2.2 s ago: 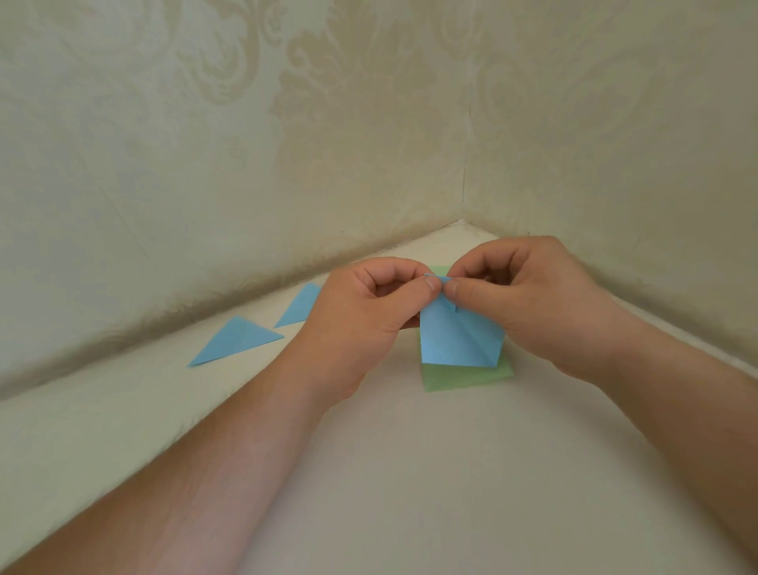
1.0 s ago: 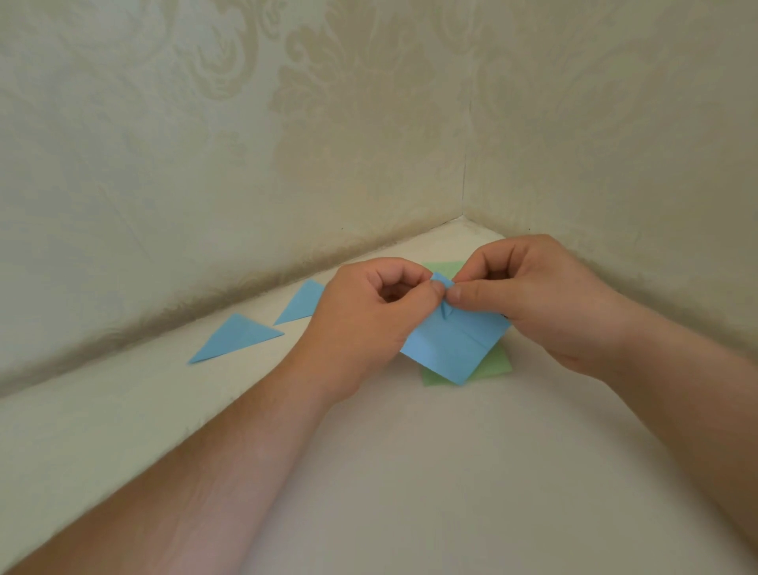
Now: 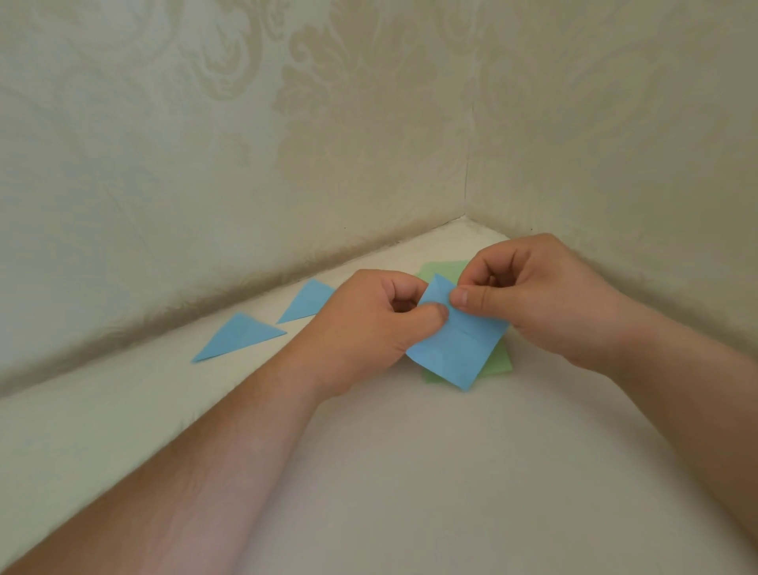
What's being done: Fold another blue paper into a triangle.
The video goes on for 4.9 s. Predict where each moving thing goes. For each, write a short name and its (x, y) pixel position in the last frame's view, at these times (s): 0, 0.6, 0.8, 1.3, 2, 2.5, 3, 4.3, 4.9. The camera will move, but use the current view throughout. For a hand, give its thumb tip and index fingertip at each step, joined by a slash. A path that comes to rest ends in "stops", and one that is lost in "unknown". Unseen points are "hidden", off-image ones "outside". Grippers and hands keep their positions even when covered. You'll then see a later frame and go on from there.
blue paper: (457, 333) (456, 329) (457, 332) (456, 330) (449, 343) (452, 358) (432, 255) (460, 262) (456, 264)
left hand: (444, 307)/(441, 322) (440, 316)/(452, 320) (448, 312)/(450, 321) (444, 315)/(453, 319) (423, 288)/(434, 299) (430, 297)/(443, 293) (394, 270)/(405, 257) (431, 282)/(428, 279) (433, 294)/(437, 294)
right hand: (450, 296)/(461, 305) (451, 293)/(463, 303) (450, 295)/(462, 304) (451, 293)/(465, 305) (444, 305)/(457, 314) (440, 316)/(453, 327) (445, 286)/(445, 211) (461, 261)/(467, 231) (456, 255)/(466, 237)

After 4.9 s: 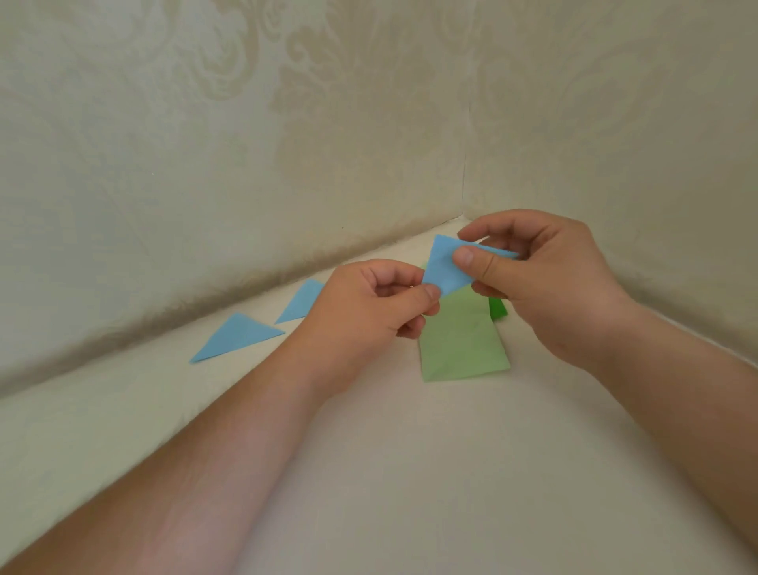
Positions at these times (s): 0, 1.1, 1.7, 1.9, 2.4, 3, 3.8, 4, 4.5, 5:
blue paper: (454, 263) (453, 258) (452, 261) (450, 263) (442, 256) (434, 260) (434, 269) (434, 256) (417, 250) (490, 319)
left hand: (430, 294)/(434, 293) (440, 312)/(443, 299) (441, 307)/(434, 313) (445, 302)/(447, 303) (439, 301)/(432, 304) (428, 291)/(426, 305) (438, 286)/(446, 282) (424, 282)/(436, 275) (386, 246)/(371, 227) (437, 288)/(441, 289)
right hand: (453, 255)/(463, 236) (445, 297)/(460, 306) (452, 294)/(451, 288) (451, 293)/(446, 292) (449, 276)/(464, 283) (453, 275)/(471, 284) (467, 260)/(485, 271) (468, 254)/(485, 265) (484, 276)/(500, 292) (458, 278)/(462, 291)

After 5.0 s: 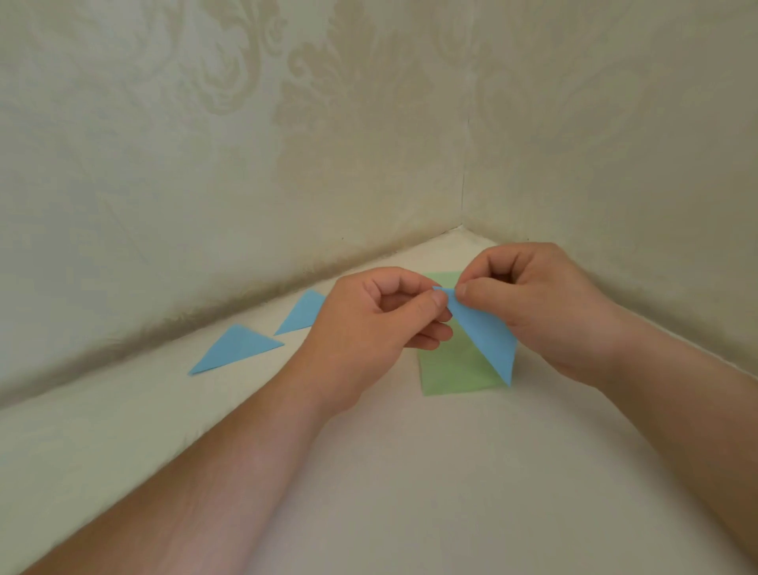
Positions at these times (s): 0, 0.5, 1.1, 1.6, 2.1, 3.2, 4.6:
blue paper: (490, 332) (477, 356) (458, 334) (440, 301) (479, 295) (436, 290) (431, 292)
left hand: (437, 300)/(441, 302) (433, 312)/(437, 312) (412, 297)/(419, 303) (387, 277)/(391, 268) (419, 288)/(428, 284) (403, 281)/(407, 281) (412, 290)/(415, 287)
right hand: (458, 290)/(462, 303) (441, 313)/(443, 320) (469, 307)/(465, 317) (479, 268)/(483, 275) (471, 285)/(457, 280) (460, 280)/(458, 285) (447, 283)/(446, 294)

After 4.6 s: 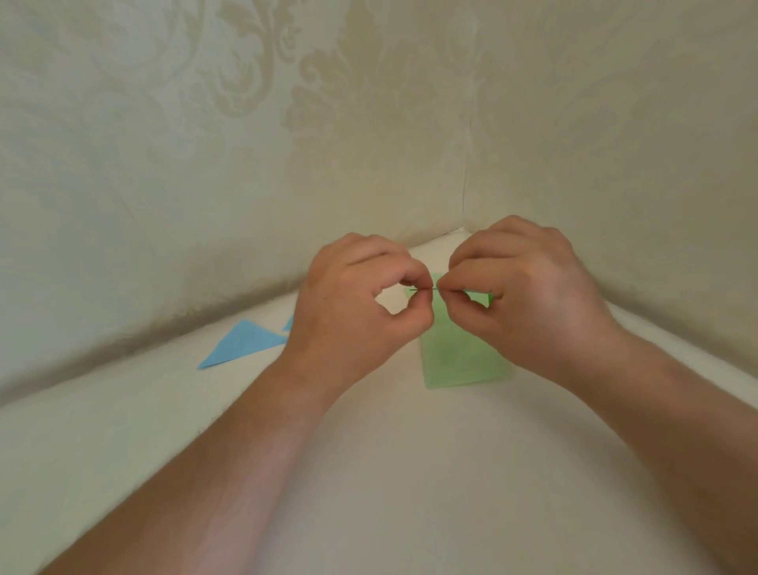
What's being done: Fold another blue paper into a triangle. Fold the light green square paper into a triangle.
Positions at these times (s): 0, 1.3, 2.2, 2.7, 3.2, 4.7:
blue paper: (436, 289) (382, 552) outside outside (312, 380) (296, 347)
light green paper: (462, 351) (462, 351) (462, 351) (462, 351) (462, 351) (454, 294)
left hand: (418, 287)/(422, 284) (373, 461)/(382, 426) (334, 567)/(351, 478) (333, 565)/(347, 469) (318, 398)/(321, 362) (460, 285)/(432, 250)
right hand: (451, 281)/(450, 292) (417, 468)/(442, 465) outside/(417, 477) outside/(437, 478) (342, 408)/(379, 362) (472, 282)/(466, 259)

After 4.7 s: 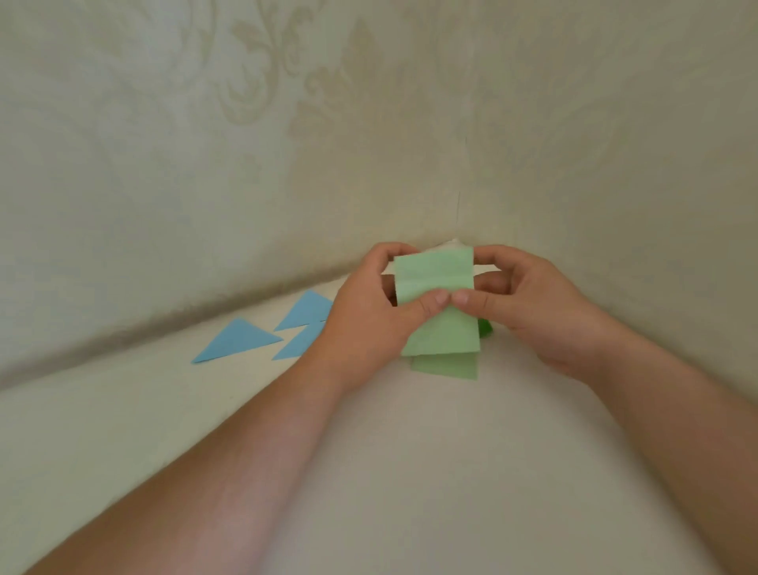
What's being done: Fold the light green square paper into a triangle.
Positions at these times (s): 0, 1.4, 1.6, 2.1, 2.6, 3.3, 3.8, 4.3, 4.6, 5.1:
light green paper: (437, 301) (440, 273) (444, 274) (449, 261) (456, 265) (445, 270) (444, 256) (447, 250) (443, 249) (467, 252)
left hand: (445, 293)/(420, 259) (417, 287)/(407, 249) (421, 287)/(414, 253) (421, 284)/(426, 270) (423, 284)/(434, 270) (413, 283)/(420, 270) (408, 271)/(411, 256) (406, 268)/(412, 260) (400, 263)/(412, 255) (446, 291)/(442, 261)
right hand: (456, 290)/(452, 269) (456, 304)/(440, 286) (451, 310)/(441, 293) (461, 297)/(459, 296) (450, 294)/(463, 298) (458, 313)/(452, 290) (460, 298)/(461, 286) (454, 300)/(452, 287) (453, 307)/(451, 285) (467, 271)/(459, 270)

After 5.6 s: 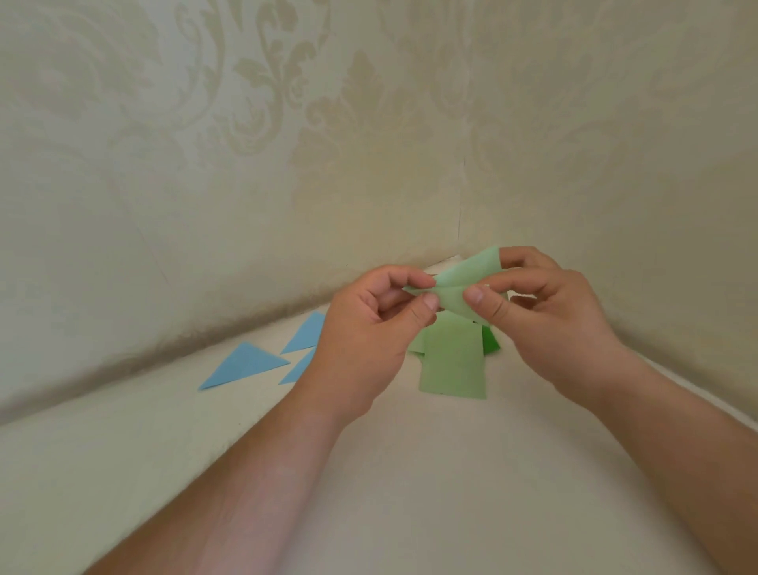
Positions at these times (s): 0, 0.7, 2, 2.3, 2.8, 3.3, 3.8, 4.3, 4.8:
light green paper: (463, 283) (479, 320) (461, 339) (462, 333) (467, 330) (468, 339) (468, 342) (466, 345) (468, 331)
left hand: (433, 298)/(434, 288) (433, 296)/(422, 267) (428, 298)/(420, 277) (447, 327)/(444, 335) (449, 329)/(450, 344) (436, 320)/(431, 327) (422, 304)/(421, 309) (410, 300)/(411, 305) (442, 323)/(441, 341)
right hand: (470, 290)/(466, 293) (464, 300)/(480, 276) (463, 308)/(462, 319) (463, 302)/(465, 312) (471, 297)/(477, 306) (468, 304)/(473, 313) (465, 309)/(468, 315) (464, 311)/(468, 320) (470, 297)/(474, 307)

